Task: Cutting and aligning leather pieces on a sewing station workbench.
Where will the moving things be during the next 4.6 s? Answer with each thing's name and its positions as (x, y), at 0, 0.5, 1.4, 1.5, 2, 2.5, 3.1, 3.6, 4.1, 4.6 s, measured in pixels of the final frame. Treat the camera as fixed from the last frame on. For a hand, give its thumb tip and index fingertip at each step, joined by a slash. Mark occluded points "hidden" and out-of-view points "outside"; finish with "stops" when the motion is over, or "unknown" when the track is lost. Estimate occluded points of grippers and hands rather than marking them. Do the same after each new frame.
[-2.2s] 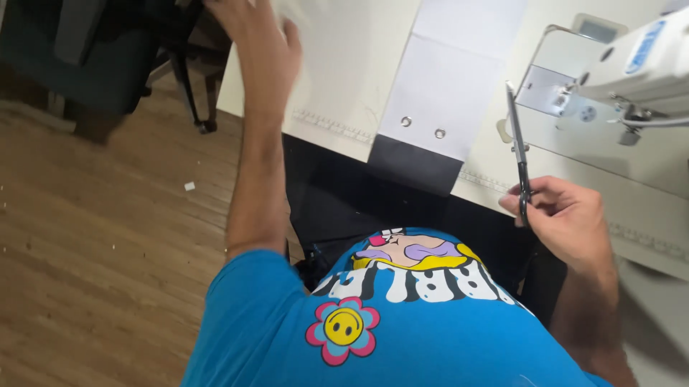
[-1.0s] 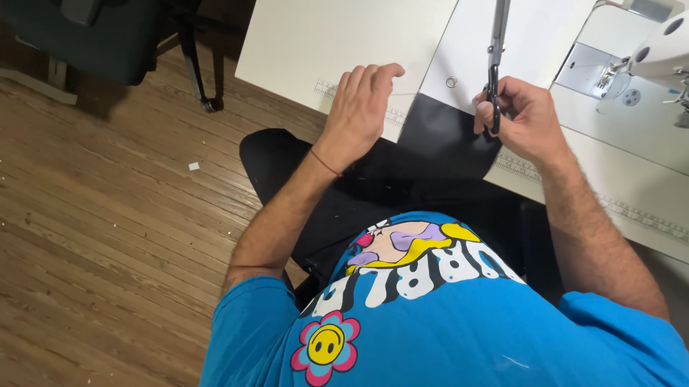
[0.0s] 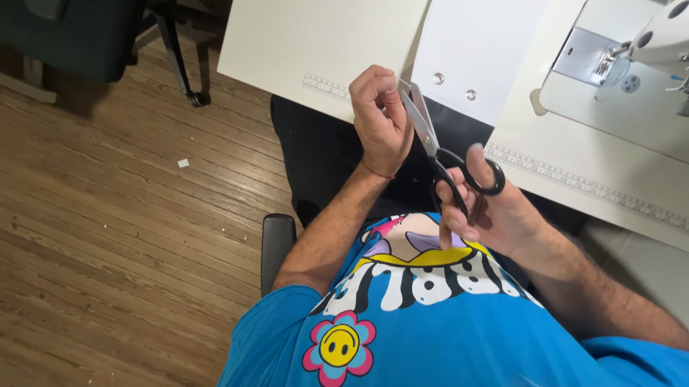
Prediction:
black-handled scissors: (435, 153) (423, 133) (556, 140) (592, 159) outside hidden hidden hidden hidden hidden
black-and-white leather strip with eyelets: (458, 86) (458, 86) (458, 86) (458, 86) (458, 86) (397, 307) (266, 366) outside outside outside
left hand: (387, 86)/(390, 82) (390, 98)/(396, 100) (220, 17)/outside (265, 46)/(200, 22) (390, 160)/(380, 171) (354, 324)/(335, 288) outside outside outside outside
right hand: (478, 154)/(449, 208) (470, 128)/(432, 179) (542, 179)/(560, 169) (579, 197)/(604, 184) (574, 189)/(590, 164) outside outside outside outside outside

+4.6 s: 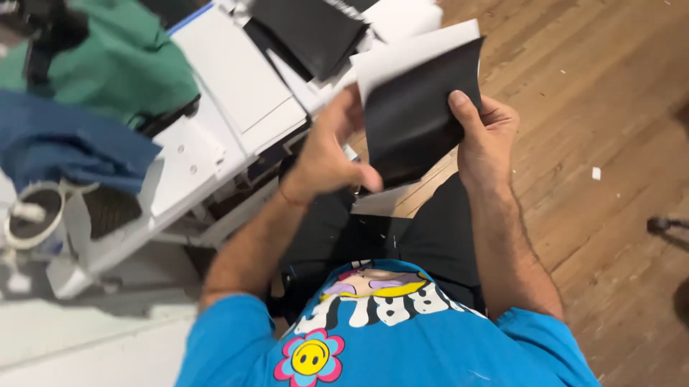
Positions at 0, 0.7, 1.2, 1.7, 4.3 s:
black-and-white leather strip with eyelets: (415, 120) (486, 192) (534, 247) (574, 302) outside
white lining panel: (409, 54) (537, 154) (630, 246) outside hidden
left hand: (382, 168)/(390, 78) (467, 162)/(468, 158) (520, 210)/(524, 213) (594, 261)/(612, 273) outside
right hand: (454, 96)/(451, 107) (574, 186)/(554, 183) (638, 279)/(616, 279) outside/(658, 358) outside

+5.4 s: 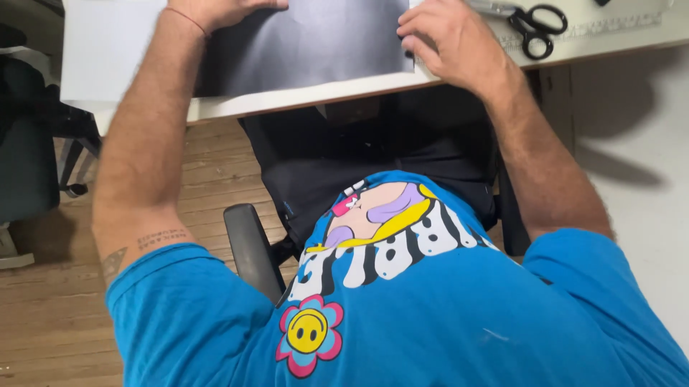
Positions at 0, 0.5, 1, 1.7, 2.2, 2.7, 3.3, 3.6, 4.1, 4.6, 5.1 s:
black-and-white leather strip with eyelets: (291, 48) (275, 44) (277, 43) (279, 63) (282, 68) (291, 77) (299, 79) (277, 95) (279, 283) outside outside
white lining panel: hidden hidden hidden (333, 0) outside (330, 13) (325, 112) (323, 168) (318, 274) outside outside
left hand: (287, 18)/(267, 9) (286, 10)/(267, 4) (289, 7)/(270, 8) (281, 26)/(259, 22) (284, 25)/(271, 28) (278, 47)/(270, 48) (273, 49)/(267, 53) (223, 92)/(216, 99) (224, 298)/(207, 288) outside outside
right hand: (400, 47)/(401, 37) (397, 54)/(397, 2) (403, 51)/(404, 8) (397, 3)/(399, 0) outside/(415, 15) outside outside (337, 35)/(326, 25) (243, 229)/(219, 217) outside outside

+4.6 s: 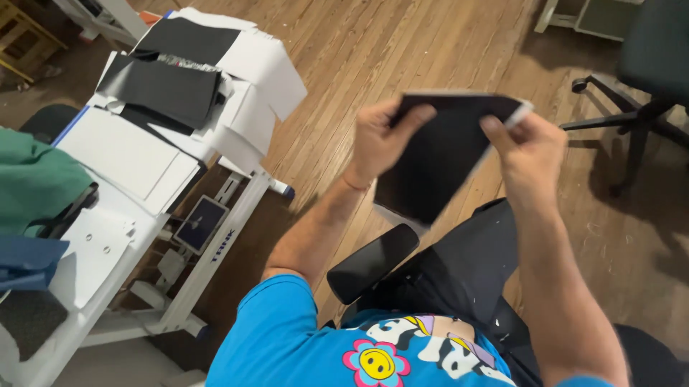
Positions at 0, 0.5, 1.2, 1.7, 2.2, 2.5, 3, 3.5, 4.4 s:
black-and-white leather strip with eyelets: (436, 159) (348, 167) (375, 187) (391, 185) (396, 197) (402, 207) (401, 209) (402, 208) (427, 232)
white lining panel: (519, 112) (348, 103) (385, 113) (394, 122) (396, 139) (409, 154) (408, 155) (408, 154) (498, 192)
left hand: (433, 110)/(432, 111) (321, 134)/(324, 151) (337, 135)/(341, 147) (346, 143)/(352, 151) (347, 151)/(349, 161) (363, 164)/(363, 172) (358, 169)/(362, 174) (354, 174)/(356, 181) (421, 219)/(418, 206)
right hand: (485, 120)/(491, 112) (393, 124)/(392, 124) (426, 137)/(416, 140) (450, 134)/(438, 136) (454, 157)/(442, 158) (453, 168)/(452, 165) (453, 165)/(450, 167) (458, 166)/(455, 170) (517, 250)/(516, 248)

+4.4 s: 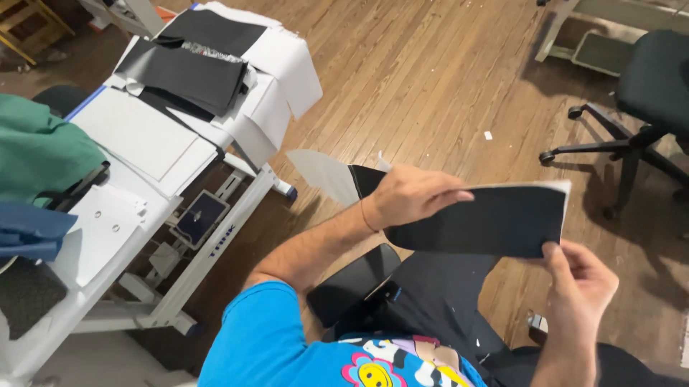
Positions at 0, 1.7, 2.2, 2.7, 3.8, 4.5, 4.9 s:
black-and-white leather strip with eyelets: (463, 224) outside outside outside outside outside outside
white lining panel: (538, 185) hidden outside hidden hidden hidden hidden
right hand: (548, 246)/(546, 245) outside outside outside outside outside outside

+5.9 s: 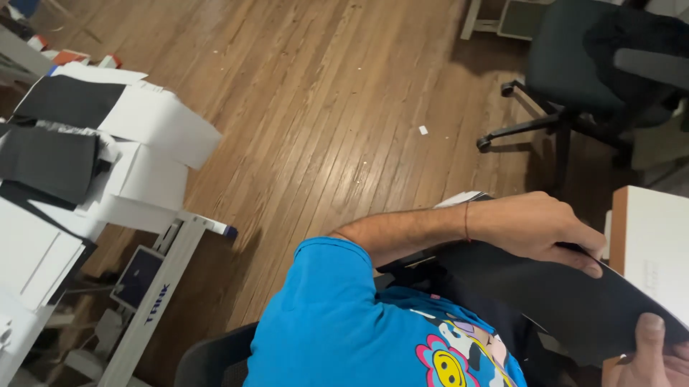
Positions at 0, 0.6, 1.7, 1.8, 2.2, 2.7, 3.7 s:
black-and-white leather strip with eyelets: (544, 290) (510, 271) (466, 248) (463, 243) (455, 219) (432, 218) (435, 237)
white lining panel: hidden (616, 257) (547, 203) (540, 200) (493, 165) (460, 162) (484, 185)
left hand: (594, 276)/(578, 265) (534, 245)/(523, 237) (481, 214)/(475, 210) (475, 210)/(467, 206) (460, 184)/(447, 182) (441, 185)/(430, 183) (444, 193)/(434, 197)
right hand: (652, 310)/(641, 316) (580, 278)/(587, 267) (550, 260)/(547, 284) (538, 261)/(534, 274) (535, 258)/(524, 259) (527, 257)/(526, 246) (504, 204)/(500, 210)

